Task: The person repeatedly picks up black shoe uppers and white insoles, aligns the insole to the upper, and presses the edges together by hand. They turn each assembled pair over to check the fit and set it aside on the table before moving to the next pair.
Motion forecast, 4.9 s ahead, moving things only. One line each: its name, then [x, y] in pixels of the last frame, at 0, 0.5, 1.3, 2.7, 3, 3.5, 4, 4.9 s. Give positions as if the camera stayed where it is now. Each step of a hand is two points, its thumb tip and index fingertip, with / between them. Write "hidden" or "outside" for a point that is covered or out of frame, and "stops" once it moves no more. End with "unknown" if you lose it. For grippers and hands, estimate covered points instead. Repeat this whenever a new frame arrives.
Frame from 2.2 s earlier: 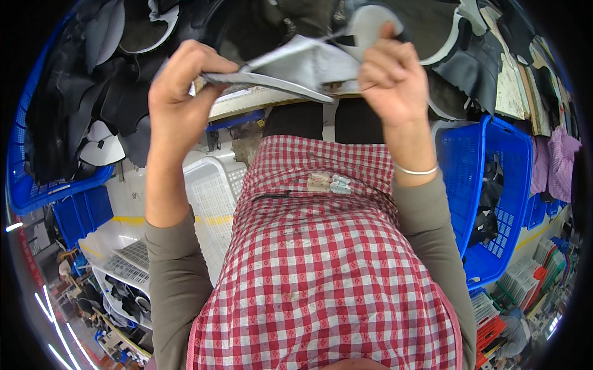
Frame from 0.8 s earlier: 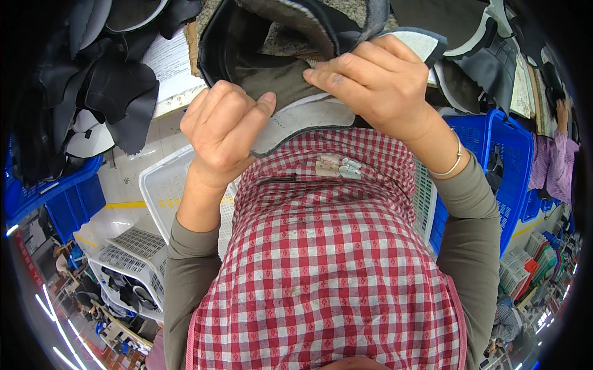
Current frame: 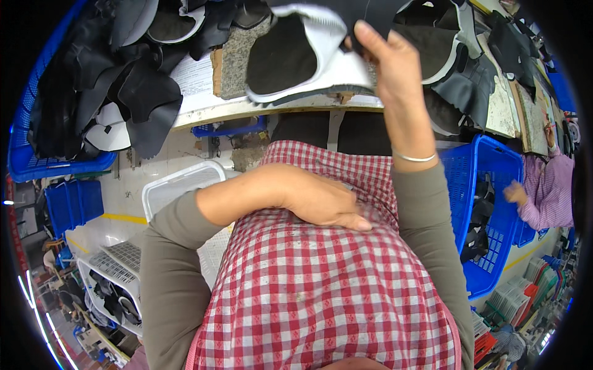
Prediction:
black leather shoe upper with white lining: [324, 48] [342, 43] [310, 48] [349, 133] [349, 131] [339, 149] [342, 154] [341, 166]
left hand: [362, 160]/[375, 132] [358, 98]/[386, 87] [284, 70]/[316, 64] [299, 163]/[305, 147] [327, 155]/[327, 153] [327, 168]/[338, 158] [325, 176]/[339, 164] [334, 170]/[335, 165]
right hand: [355, 22]/[349, 27] [381, 57]/[372, 57] [344, 52]/[338, 53] [364, 169]/[361, 165] [348, 173]/[343, 169] [340, 171]/[348, 166] [345, 170]/[354, 173] [370, 150]/[369, 120]

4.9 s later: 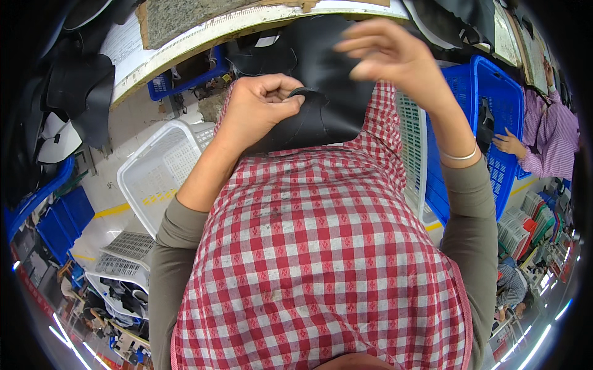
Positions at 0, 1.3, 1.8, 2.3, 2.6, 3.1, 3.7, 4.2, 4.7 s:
black leather shoe upper with white lining: [313, 92] [297, 103] [303, 103] [291, 100] [291, 106] [297, 104] [309, 111] [314, 115] [300, 102]
left hand: [304, 99]/[304, 93] [256, 79]/[275, 78] [258, 86]/[280, 83] [252, 70]/[262, 83] [257, 74]/[273, 75] [285, 81]/[295, 74] [250, 85]/[251, 52] [283, 131]/[272, 101] [238, 37]/[258, 38]
right hand: [348, 65]/[340, 30] [300, 111]/[302, 104] [307, 116]/[303, 103] [300, 113]/[303, 104] [302, 118]/[300, 102] [308, 116]/[321, 80] [318, 101]/[324, 103] [321, 103]/[323, 98] [319, 111]/[303, 92]

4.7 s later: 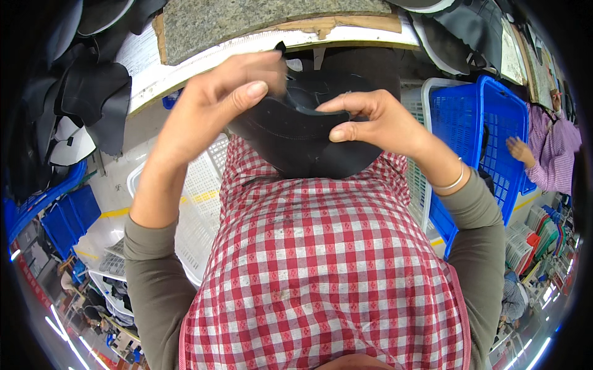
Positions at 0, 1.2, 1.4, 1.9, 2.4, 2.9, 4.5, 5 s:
black leather shoe upper with white lining: [310, 128] [299, 125] [300, 124] [298, 125] [295, 125] [288, 136] [298, 129] [294, 134]
left hand: [256, 67]/[273, 64] [284, 107]/[284, 109] [271, 120]/[281, 115] [277, 115]/[289, 111] [265, 136]/[269, 92] [267, 127]/[258, 98] [251, 117]/[245, 115] [274, 128]/[260, 113]
right hand: [328, 135]/[314, 116] [307, 131]/[310, 118] [308, 130]/[308, 116] [302, 130]/[307, 123] [305, 128]/[304, 114] [278, 133]/[293, 108] [316, 120]/[314, 112] [298, 124]/[308, 107]

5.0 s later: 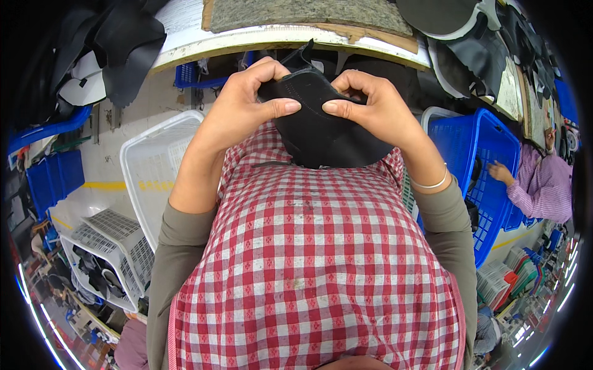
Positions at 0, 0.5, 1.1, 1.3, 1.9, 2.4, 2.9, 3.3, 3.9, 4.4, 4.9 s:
black leather shoe upper with white lining: [317, 118] [322, 124] [324, 103] [337, 90] [337, 121] [332, 132] [343, 133] [330, 120] [336, 127] [332, 123] [339, 130]
left hand: [301, 108]/[290, 92] [309, 110]/[301, 91] [314, 130]/[308, 113] [318, 156]/[307, 170] [326, 117]/[313, 99] [316, 133]/[292, 117] [330, 141]/[323, 120] [319, 147]/[315, 136] [321, 167]/[320, 160] [313, 120]/[316, 104] [313, 127]/[322, 114]
right hand: [324, 110]/[334, 99] [326, 108]/[339, 97] [348, 128]/[347, 107] [363, 163]/[360, 144] [337, 102]/[358, 104] [320, 92]/[314, 104] [331, 91]/[341, 126] [326, 113]/[335, 133] [334, 93]/[342, 114] [329, 129]/[334, 113] [343, 121]/[346, 122]

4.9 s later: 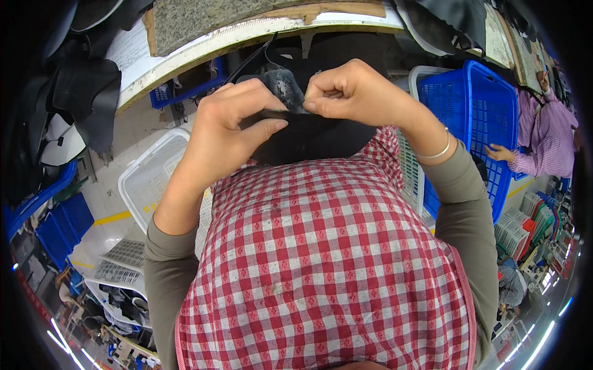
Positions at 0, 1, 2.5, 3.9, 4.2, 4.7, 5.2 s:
black leather shoe upper with white lining: [306, 120] [296, 114] [293, 110] [285, 110] [278, 119] stops
left hand: [278, 126]/[281, 110] [267, 95]/[282, 91] [286, 95]/[286, 95] [264, 98]/[266, 76] [257, 108]/[255, 80] [263, 103]/[261, 82] [264, 104]/[260, 89]
right hand: [309, 110]/[314, 109] [292, 124]/[292, 100] [296, 118]/[313, 82] [281, 106]/[288, 97] [268, 113]/[289, 96] [271, 113]/[290, 100] [270, 106]/[287, 100]

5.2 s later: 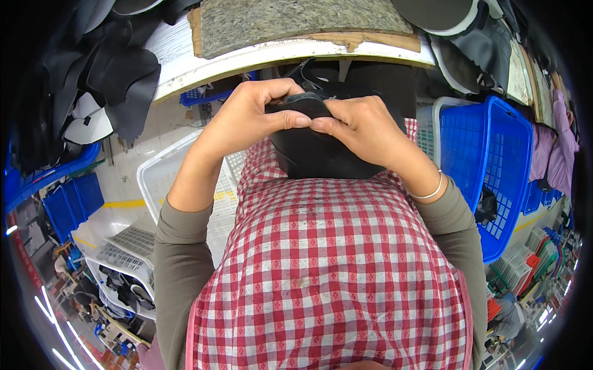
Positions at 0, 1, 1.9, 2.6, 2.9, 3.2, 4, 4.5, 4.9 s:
black leather shoe upper with white lining: [317, 139] [320, 140] [319, 135] [334, 86] [330, 84] [320, 136] [336, 126] [246, 120] [247, 158]
left hand: [306, 124]/[304, 109] [319, 112]/[318, 108] [304, 134]/[299, 120] [328, 194]/[318, 214] [321, 178]/[324, 168] [306, 145]/[313, 126] [314, 221]/[321, 212] [131, 71]/[145, 80] [235, 45]/[244, 54]
right hand: [311, 127]/[326, 122] [315, 126]/[328, 127] [321, 135]/[329, 115] [369, 173]/[368, 160] [354, 160]/[352, 148] [334, 152]/[340, 138] [359, 197]/[355, 181] [371, 82]/[361, 76] [332, 123]/[315, 99]

